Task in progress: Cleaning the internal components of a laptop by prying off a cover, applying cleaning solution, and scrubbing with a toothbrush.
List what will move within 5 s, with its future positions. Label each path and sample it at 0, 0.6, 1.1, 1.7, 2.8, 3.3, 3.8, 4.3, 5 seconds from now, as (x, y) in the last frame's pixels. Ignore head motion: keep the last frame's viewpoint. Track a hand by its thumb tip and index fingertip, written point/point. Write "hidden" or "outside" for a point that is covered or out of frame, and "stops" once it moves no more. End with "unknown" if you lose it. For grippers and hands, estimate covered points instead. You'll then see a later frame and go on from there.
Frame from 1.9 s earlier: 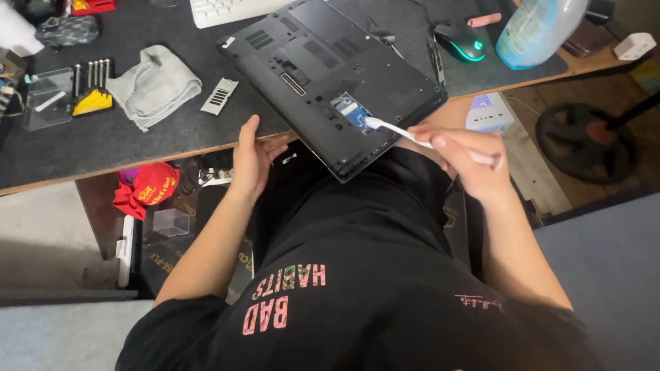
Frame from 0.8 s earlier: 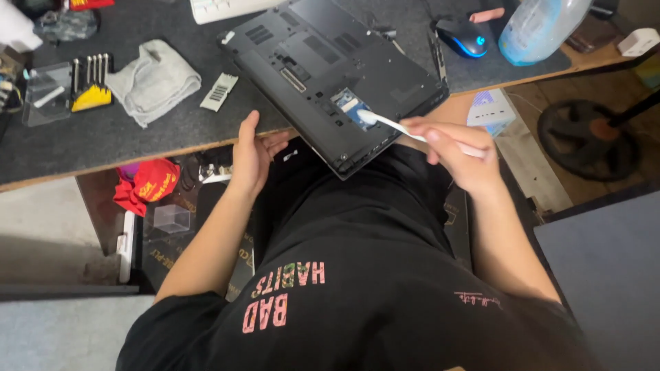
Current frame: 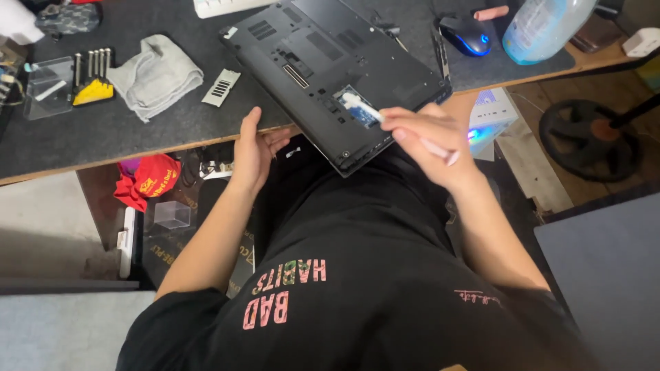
white toothbrush: (401, 128) (418, 128) (398, 123) (412, 124) (408, 123) (390, 110) (401, 122) (428, 146) (424, 145)
right hand: (393, 131)/(382, 126) (417, 125)/(403, 124) (391, 126)/(382, 122) (411, 124)/(396, 120) (409, 122)/(393, 117) (386, 112)/(376, 106) (402, 125)/(388, 121) (423, 146)/(411, 141) (422, 143)/(408, 140)

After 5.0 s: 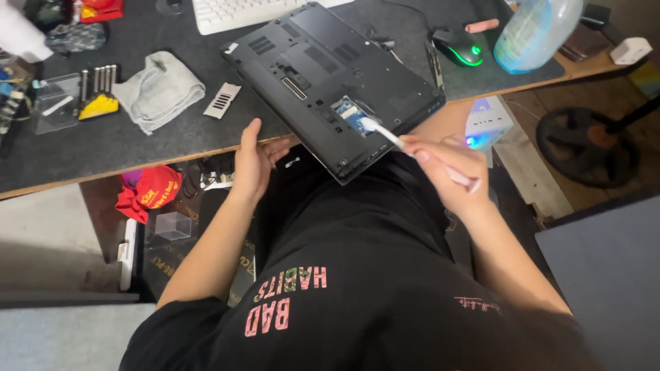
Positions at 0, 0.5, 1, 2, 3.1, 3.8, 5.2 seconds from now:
white toothbrush: (419, 154) (400, 147) (382, 144) (375, 133) (371, 141) (377, 143) (392, 130)
right hand: (416, 152)/(403, 149) (398, 149)/(386, 145) (377, 147)/(368, 143) (368, 138)/(359, 134) (365, 143)/(357, 141) (372, 143)/(362, 142) (389, 120)/(375, 128)

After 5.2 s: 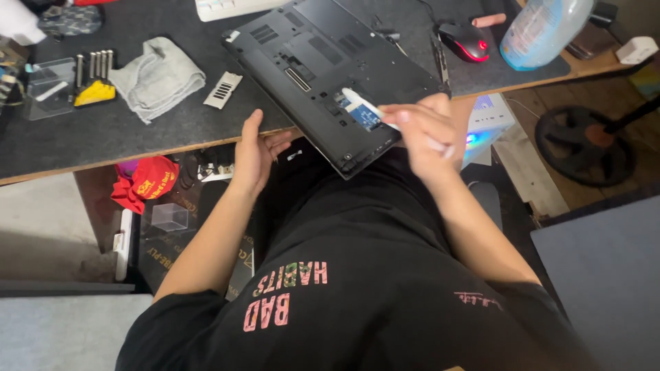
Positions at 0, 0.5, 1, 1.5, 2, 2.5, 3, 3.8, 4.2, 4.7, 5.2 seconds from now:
white toothbrush: (398, 123) (416, 128) (393, 132) (419, 132) (392, 132) (420, 136) (417, 129) (398, 128) (395, 130) (426, 146) (414, 134)
right hand: (396, 112)/(381, 120) (422, 110)/(401, 118) (391, 129)/(378, 132) (423, 119)/(406, 123) (390, 128)/(377, 132) (412, 124)/(401, 130) (421, 114)/(404, 121) (399, 120)/(385, 122) (396, 123)/(383, 123) (430, 132)/(414, 139) (409, 129)/(398, 131)

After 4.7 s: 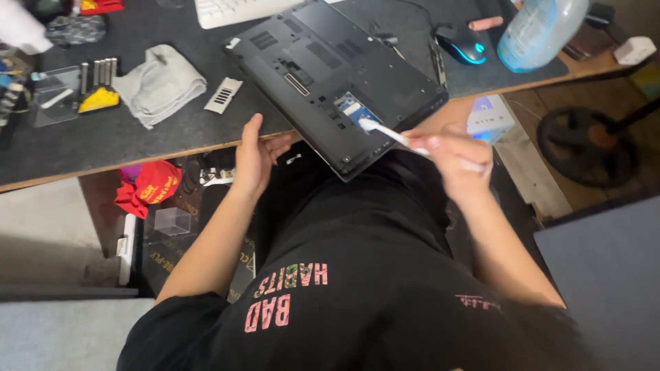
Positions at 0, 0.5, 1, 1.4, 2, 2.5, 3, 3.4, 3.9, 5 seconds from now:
white toothbrush: (423, 149) (411, 137) (411, 137) (402, 139) (386, 133) (374, 135) (384, 126) (390, 140) (375, 155) (393, 161)
left hand: (256, 113)/(268, 121) (258, 115)/(270, 122) (258, 118)/(270, 120) (260, 115)/(274, 118) (264, 116)/(275, 121) (265, 114)/(275, 119) (305, 127)/(340, 147) (323, 134)/(340, 150) (293, 138)/(329, 144) (313, 171)/(340, 176)
right hand: (426, 136)/(411, 142) (405, 133)/(394, 134) (409, 128)/(397, 136) (402, 135)/(390, 136) (382, 130)/(375, 129) (373, 135)/(363, 134) (380, 124)/(374, 119) (387, 136)/(382, 131) (371, 154)/(366, 148) (394, 158)/(387, 153)

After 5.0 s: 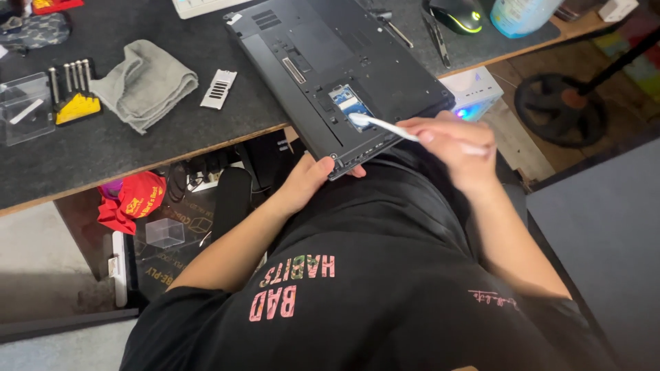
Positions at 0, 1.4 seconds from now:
right hand: (418, 133)/(409, 129) (409, 140)/(398, 138)

